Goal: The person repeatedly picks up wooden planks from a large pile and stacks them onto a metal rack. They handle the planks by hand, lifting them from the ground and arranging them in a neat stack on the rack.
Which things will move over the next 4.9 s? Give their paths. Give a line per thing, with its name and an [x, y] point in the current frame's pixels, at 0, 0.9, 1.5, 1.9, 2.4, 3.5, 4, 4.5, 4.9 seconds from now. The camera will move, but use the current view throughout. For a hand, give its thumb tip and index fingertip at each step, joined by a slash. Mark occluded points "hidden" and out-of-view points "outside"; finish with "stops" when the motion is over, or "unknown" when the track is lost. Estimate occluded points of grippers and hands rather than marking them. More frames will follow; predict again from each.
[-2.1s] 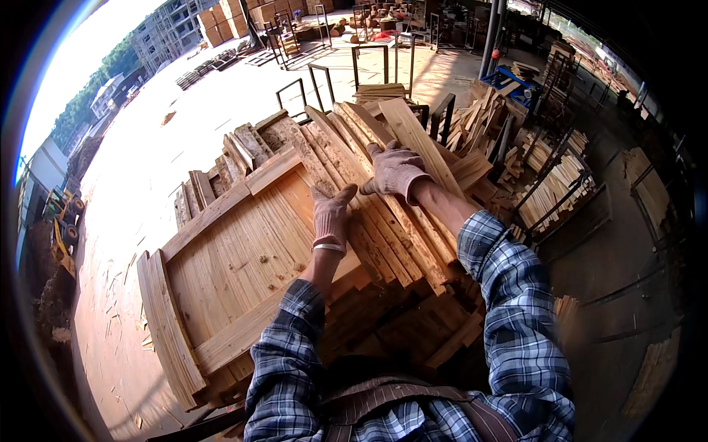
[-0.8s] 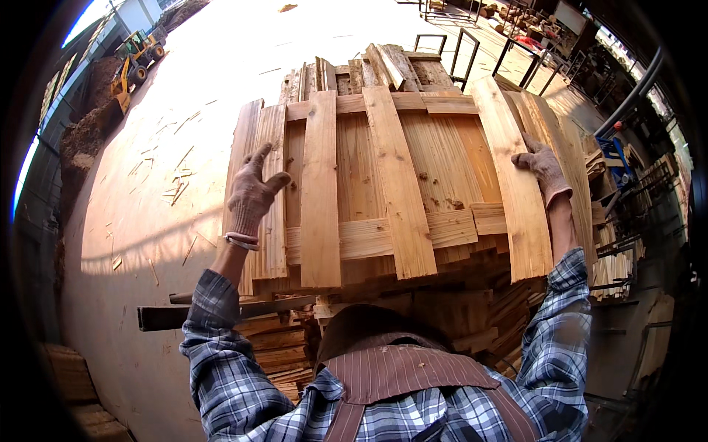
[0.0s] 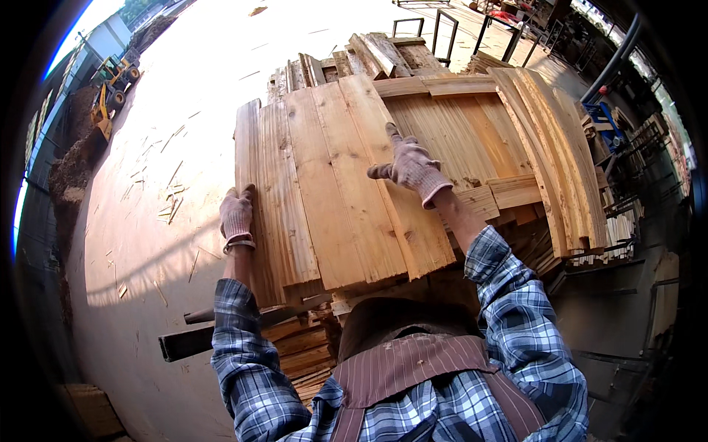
wide knotty wooden plank: [389, 171] [428, 164] stops
reddish wooden plank: hidden [531, 165] [545, 164] [549, 166] [552, 143] [471, 70] [459, 153] [441, 158] [362, 166]
tan wooden plank: hidden hidden [528, 189] [535, 188] [538, 146] [449, 75] [457, 164] stops
wide pale wooden plank: hidden [554, 159] [573, 164] [574, 167] [571, 152] [515, 76] [482, 153] [499, 152] [469, 153]
rough-edged wooden plank: hidden [570, 161] [586, 171] [587, 172] [587, 153] hidden [493, 150] [508, 150] [478, 153]
left hand: [248, 185]/[238, 193] [240, 189]/[227, 183] [523, 141]/[504, 137] [530, 140]/[522, 144] [508, 99]/[506, 99] [436, 105]/[429, 94] [460, 139]/[427, 130] [441, 145]/[392, 118] [372, 172]/[346, 150]
right hand: [382, 170]/[395, 135] [434, 155]/[437, 130] [557, 138]/[563, 107] [560, 133]/[558, 110] [576, 118]/[554, 89] [502, 85]/[484, 49] [493, 132]/[484, 127] [490, 127]/[483, 131] [468, 136]/[459, 131]

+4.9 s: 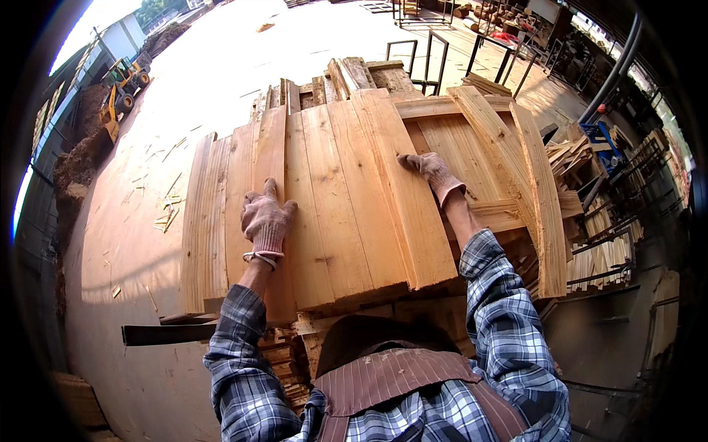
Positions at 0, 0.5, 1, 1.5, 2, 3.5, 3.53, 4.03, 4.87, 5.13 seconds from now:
reddish wooden plank: [271, 204] [281, 208] [269, 205] [264, 202] [265, 194] [235, 238] [238, 235] [267, 228] [308, 266] [302, 268]
rough-edged wooden plank: [415, 186] [417, 165] [440, 182] [444, 182] [456, 174] stops
bark-edged wooden plank: [544, 193] [544, 193] [544, 193] [544, 193] [552, 209] [267, 132] [276, 127] [270, 126] stops
rough yellowish wooden plank: hidden hidden hidden hidden hidden hidden hidden hidden [521, 167] [504, 172]
left hand: [291, 208]/[270, 188] [296, 201]/[276, 187] [287, 208]/[267, 189] [278, 212]/[261, 188] [275, 210]/[258, 186] [270, 256]/[248, 223] [270, 255]/[248, 221] [262, 251]/[240, 210] [268, 274]/[249, 245] [275, 265]/[263, 243]
right hand: [410, 166]/[402, 162] [402, 160]/[414, 127] [419, 166]/[434, 139] [440, 162]/[443, 153] [521, 171]/[526, 168] [268, 135]/[273, 136] [270, 132]/[275, 132] [312, 255]/[290, 218] [476, 179]/[487, 132] [499, 186]/[515, 148]

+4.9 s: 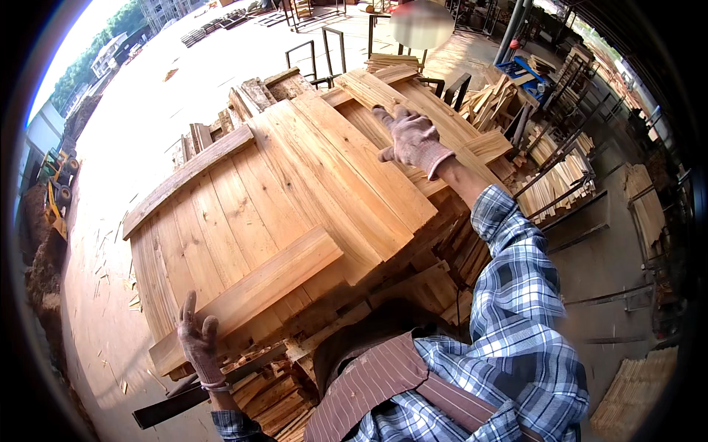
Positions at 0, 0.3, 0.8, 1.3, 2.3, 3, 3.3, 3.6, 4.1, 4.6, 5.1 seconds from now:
reddish wooden plank: [254, 296] [251, 300] [247, 296] [238, 305] [213, 322] stops
rough-edged wooden plank: [371, 160] [371, 160] [371, 160] [369, 146] hidden hidden hidden hidden hidden hidden hidden
smooth wooden plank: hidden hidden hidden hidden [238, 220] [172, 276] [165, 286] [162, 285] [167, 289] [162, 280] [139, 292]
rough yellowish wooden plank: [426, 127] [414, 137] [394, 125] [396, 117] stops
left hand: [220, 316]/[195, 296] [224, 305]/[207, 289] [227, 297]/[208, 287] [230, 289]/[210, 281] [152, 399]/[149, 394] [162, 372]/[152, 363] [169, 366]/[158, 362] [169, 364]/[155, 361] [155, 401]/[148, 400] [163, 359]/[140, 354] [165, 354]/[143, 345]
right hand: [384, 155]/[381, 106] [414, 153]/[419, 111] [399, 134]/[397, 106] [376, 135]/[366, 128] [225, 216]/[233, 188] [187, 260]/[178, 262] [175, 271]/[166, 271] [174, 271]/[163, 269] [175, 268]/[167, 269] [171, 275]/[169, 275] [166, 279]/[160, 253]

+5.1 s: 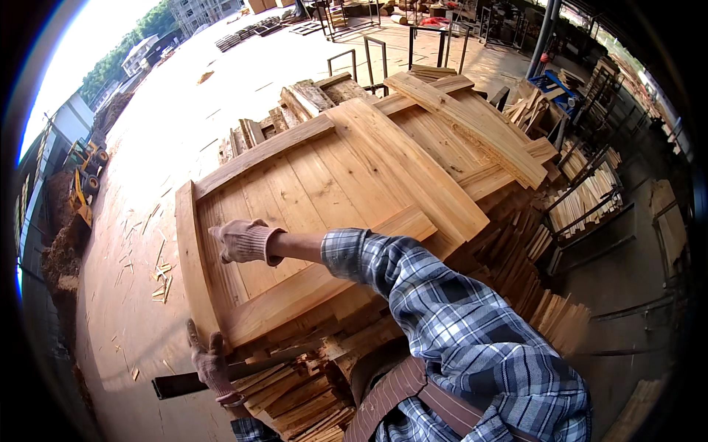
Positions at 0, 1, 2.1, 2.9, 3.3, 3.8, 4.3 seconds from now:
rough yellowish wooden plank: [470, 125] [441, 118] [232, 218] hidden hidden hidden hidden
left hand: [218, 334]/[188, 323] [350, 239]/[313, 225] outside [424, 435]/[429, 435] [436, 433]/[437, 428] [443, 438]/[444, 429] outside
right hand: [229, 254]/[224, 227] [449, 111]/[440, 117] [212, 222]/[206, 198] [281, 378]/[273, 370] [309, 370]/[308, 365] outside outside

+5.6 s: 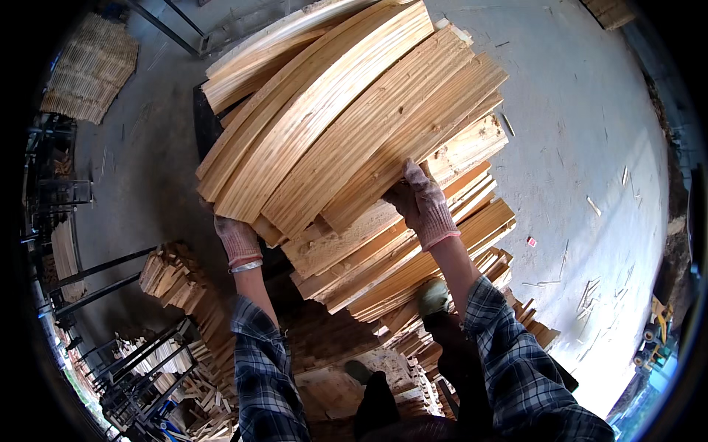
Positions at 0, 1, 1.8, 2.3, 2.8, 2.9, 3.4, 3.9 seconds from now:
large bundle of wooden planks: [343, 127] [398, 176] [410, 234] [387, 337] outside hidden outside hidden
left hand: [234, 204]/[231, 197] [324, 208]/[314, 187] [341, 271]/[345, 261] [349, 421]/[348, 397] outside unknown
right hand: [410, 161]/[400, 158] [451, 206]/[426, 207] [448, 286]/[441, 276] [443, 359]/[434, 347] unknown

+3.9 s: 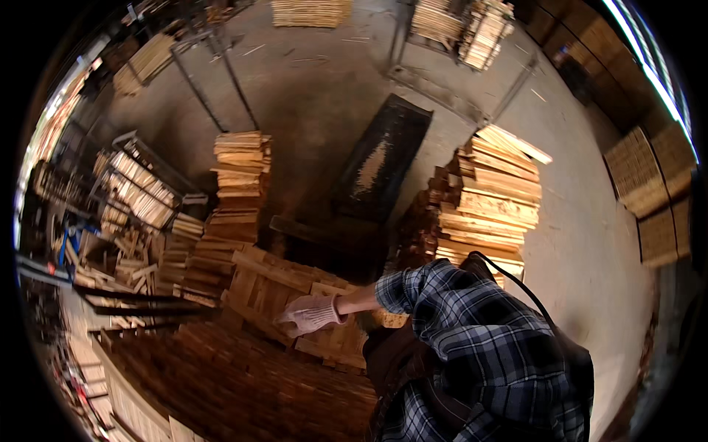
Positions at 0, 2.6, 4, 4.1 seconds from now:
small bundle of rough wooden planks: hidden [492, 221] [495, 247] [491, 243]
left hand: outside [468, 204]/[466, 198] [492, 241]/[477, 233] [490, 243]/[474, 233]
right hand: [294, 337]/[278, 325] [490, 239]/[485, 238] [504, 267]/[492, 270] [505, 266]/[491, 270]

